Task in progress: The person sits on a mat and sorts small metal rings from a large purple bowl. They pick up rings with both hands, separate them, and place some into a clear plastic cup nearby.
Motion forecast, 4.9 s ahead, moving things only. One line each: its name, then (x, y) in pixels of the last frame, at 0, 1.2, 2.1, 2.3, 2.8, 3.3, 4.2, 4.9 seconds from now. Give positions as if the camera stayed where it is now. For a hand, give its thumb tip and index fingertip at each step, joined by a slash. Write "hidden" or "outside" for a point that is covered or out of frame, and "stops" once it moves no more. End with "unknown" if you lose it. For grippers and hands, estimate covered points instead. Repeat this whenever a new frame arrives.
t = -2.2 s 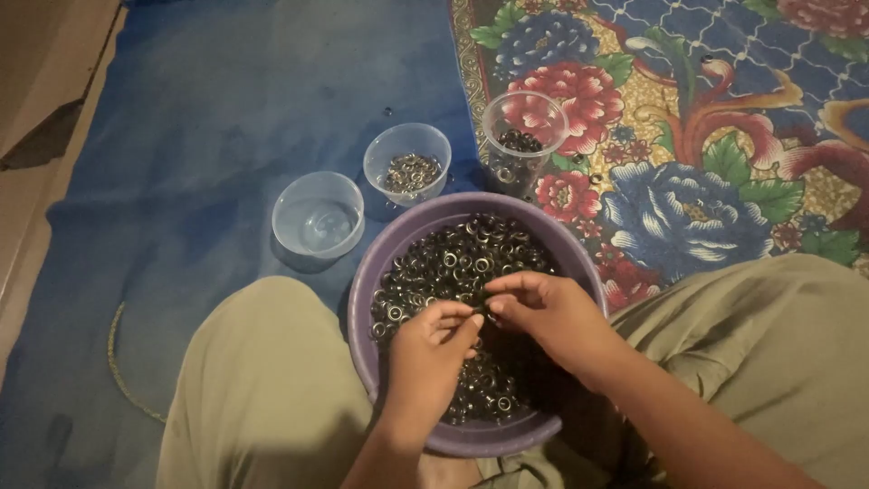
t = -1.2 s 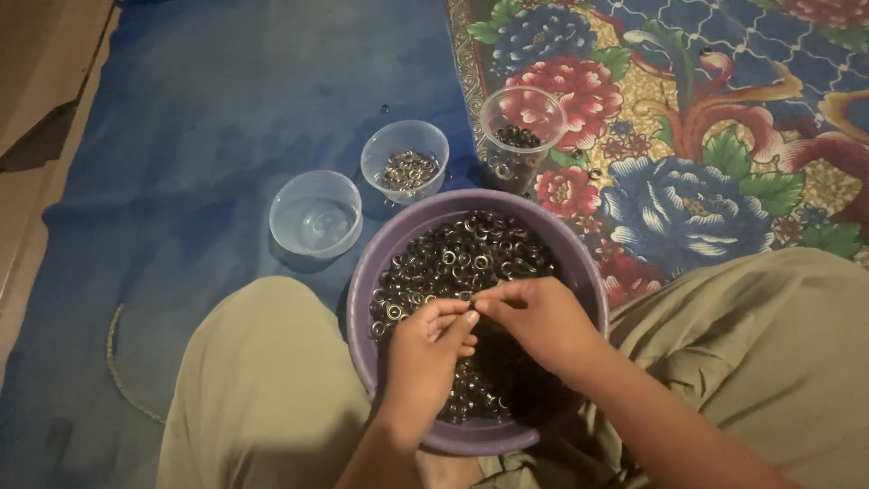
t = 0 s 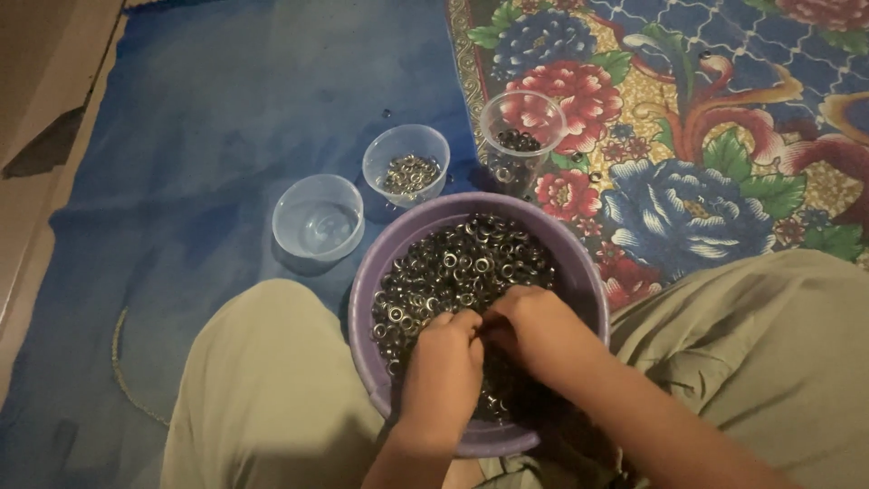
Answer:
dark metal ring: hidden (489, 316) (478, 314) (473, 308) (486, 311) hidden hidden hidden
left hand: (473, 347)/(481, 328) (484, 341)/(484, 326) (481, 333)/(476, 322) (461, 324)/(466, 311) (446, 224)/(441, 229) (468, 312)/(464, 311) (476, 330)/(466, 311) (473, 336)/(477, 330)
right hand: (498, 343)/(489, 329) (496, 316)/(481, 294) (491, 319)/(480, 310) (491, 320)/(478, 305) (496, 326)/(488, 310) (520, 232)/(522, 232) (507, 268)/(503, 267) (495, 329)/(487, 318)

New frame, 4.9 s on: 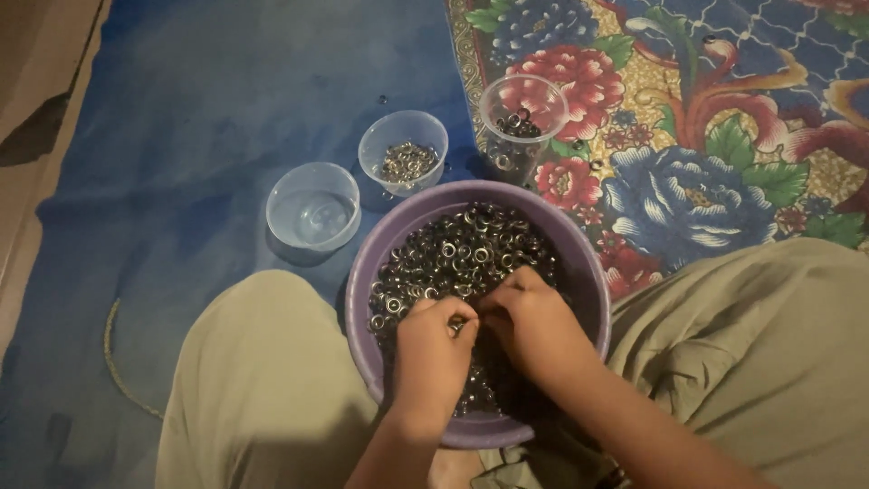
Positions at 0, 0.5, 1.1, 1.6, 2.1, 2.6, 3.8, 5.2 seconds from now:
dark metal ring: hidden (463, 328) (475, 299) (478, 300) (474, 299) (476, 307) hidden hidden
left hand: (471, 329)/(476, 323) (474, 341)/(477, 309) (468, 317)/(473, 314) (472, 325)/(474, 306) (472, 327)/(470, 309) (475, 330)/(473, 306) (475, 344)/(475, 311) (469, 332)/(472, 315)
right hand: (494, 323)/(486, 311) (494, 340)/(486, 315) (486, 319)/(479, 301) (490, 307)/(479, 296) (488, 310)/(479, 295) (489, 315)/(481, 304) (500, 293)/(494, 281) (514, 289)/(503, 289)

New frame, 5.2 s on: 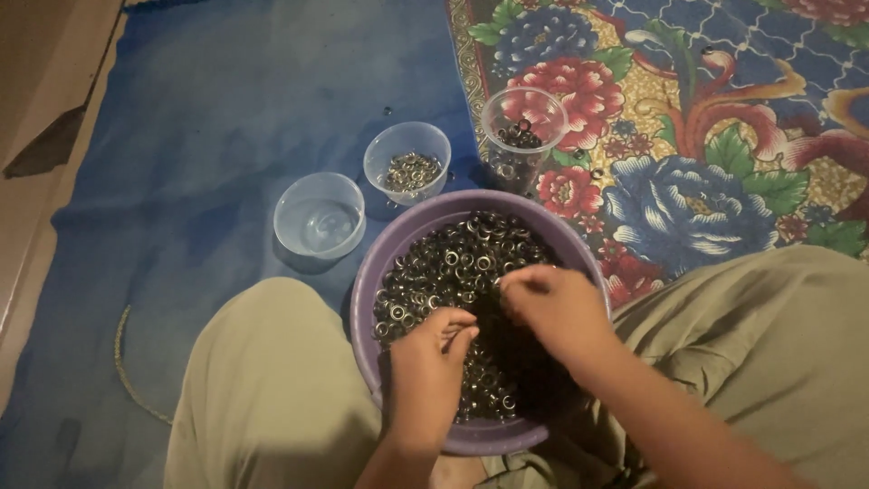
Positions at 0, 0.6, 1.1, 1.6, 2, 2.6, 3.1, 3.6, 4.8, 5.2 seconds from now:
left hand: (469, 338)/(471, 320) (467, 336)/(465, 318) (466, 328)/(474, 311) (466, 341)/(473, 315) (466, 325)/(463, 306) (483, 347)/(477, 316) (482, 349)/(486, 330) (471, 356)/(479, 327) (472, 337)/(467, 312) (471, 336)/(468, 312)
right hand: (513, 294)/(502, 294) (509, 234)/(496, 239) (484, 331)/(478, 312) (529, 184)/(527, 171) (484, 336)/(471, 323) (503, 288)/(499, 294) (518, 224)/(507, 222) (500, 345)/(483, 319) (498, 364)/(486, 346) (501, 340)/(496, 330)

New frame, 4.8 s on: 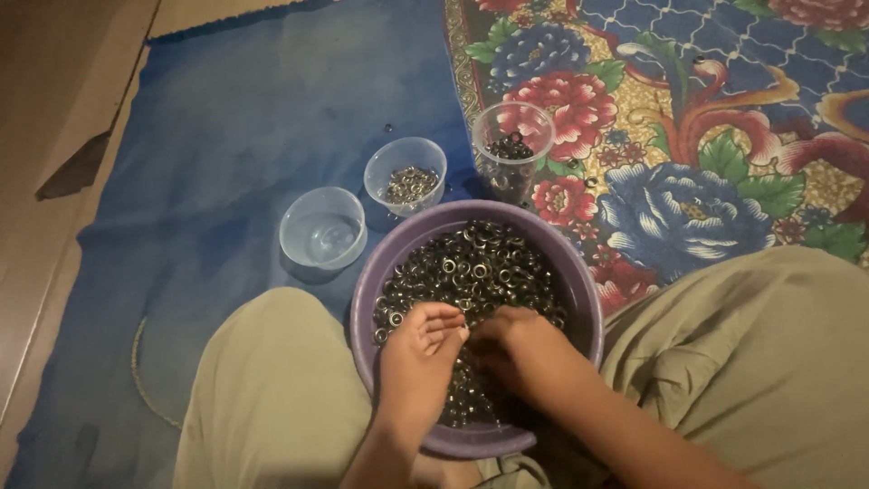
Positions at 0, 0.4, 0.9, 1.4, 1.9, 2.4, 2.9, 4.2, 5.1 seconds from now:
left hand: (463, 339)/(458, 316) (462, 339)/(459, 315) (473, 344)/(473, 317) (473, 334)/(478, 324) (397, 211)/(392, 204) (486, 337)/(487, 323) (488, 341)/(478, 316) (466, 337)/(468, 321) (461, 336)/(462, 321)
right hand: (489, 366)/(477, 349) (492, 343)/(488, 333) (490, 327)/(484, 321) (488, 334)/(483, 305) (489, 357)/(477, 352) (499, 322)/(490, 316) (501, 317)/(493, 315) (526, 195)/(528, 203) (532, 172)/(521, 173)

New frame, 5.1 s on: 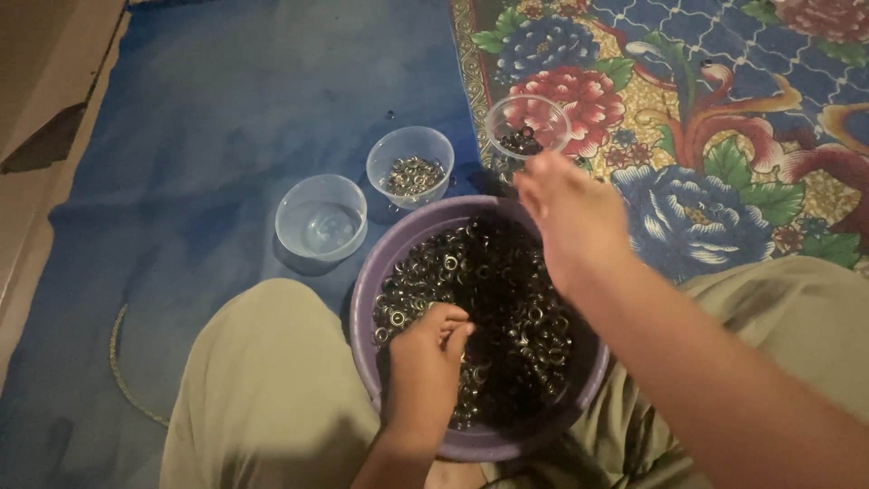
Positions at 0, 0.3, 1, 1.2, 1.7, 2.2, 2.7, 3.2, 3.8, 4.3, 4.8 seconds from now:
dark metal ring: hidden hidden (476, 315) (476, 316) (483, 315) (482, 313) (494, 307) (493, 304) hidden hidden hidden
left hand: (465, 334)/(466, 320) (459, 324)/(455, 314) (476, 335)/(473, 318) (476, 334)/(475, 319) (477, 335)/(481, 316) (476, 331)/(475, 328) (460, 316)/(455, 303) (456, 278)/(451, 276) (478, 351)/(477, 329) (475, 337)/(473, 329) (467, 346)/(469, 325)
right hand: (547, 170)/(536, 169) (485, 352)/(476, 329) (493, 322)/(484, 316) (492, 326)/(482, 316) (498, 324)/(488, 316) (497, 319)/(486, 314) (504, 318)/(497, 310) (502, 317)/(496, 312) (519, 271)/(512, 266) (549, 226)/(535, 228) (552, 194)/(549, 194)

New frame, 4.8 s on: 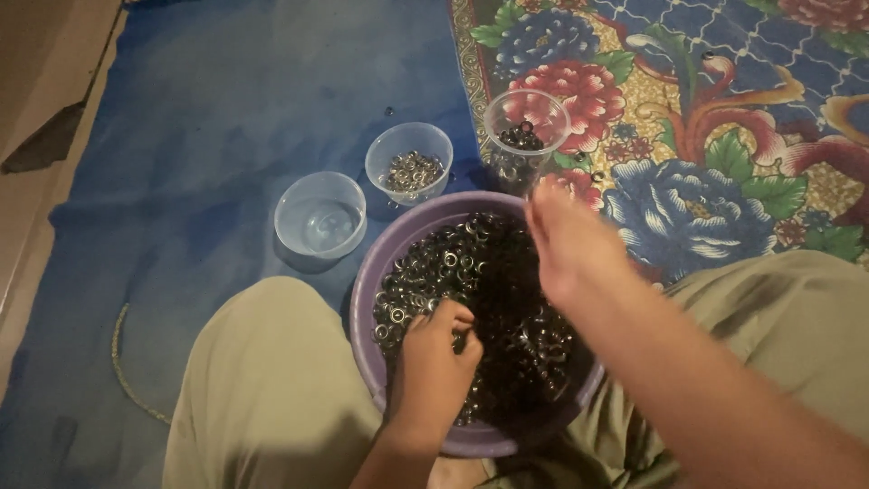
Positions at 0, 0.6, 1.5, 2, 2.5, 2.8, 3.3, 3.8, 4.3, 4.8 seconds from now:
left hand: (467, 343)/(469, 321) (465, 325)/(468, 311) (469, 336)/(464, 313) (472, 329)/(473, 316) (472, 337)/(470, 315) (475, 336)/(479, 321) (456, 325)/(458, 314) (456, 322)/(456, 310) (450, 290)/(452, 286) (458, 257)/(461, 243)
right hand: (552, 188)/(549, 188) (484, 323)/(480, 312) (516, 238)/(500, 216) (484, 332)/(475, 315) (494, 324)/(488, 313) (494, 323)/(489, 309) (476, 359)/(478, 356) (480, 367)/(475, 359) (495, 328)/(490, 312) (503, 312)/(494, 304)

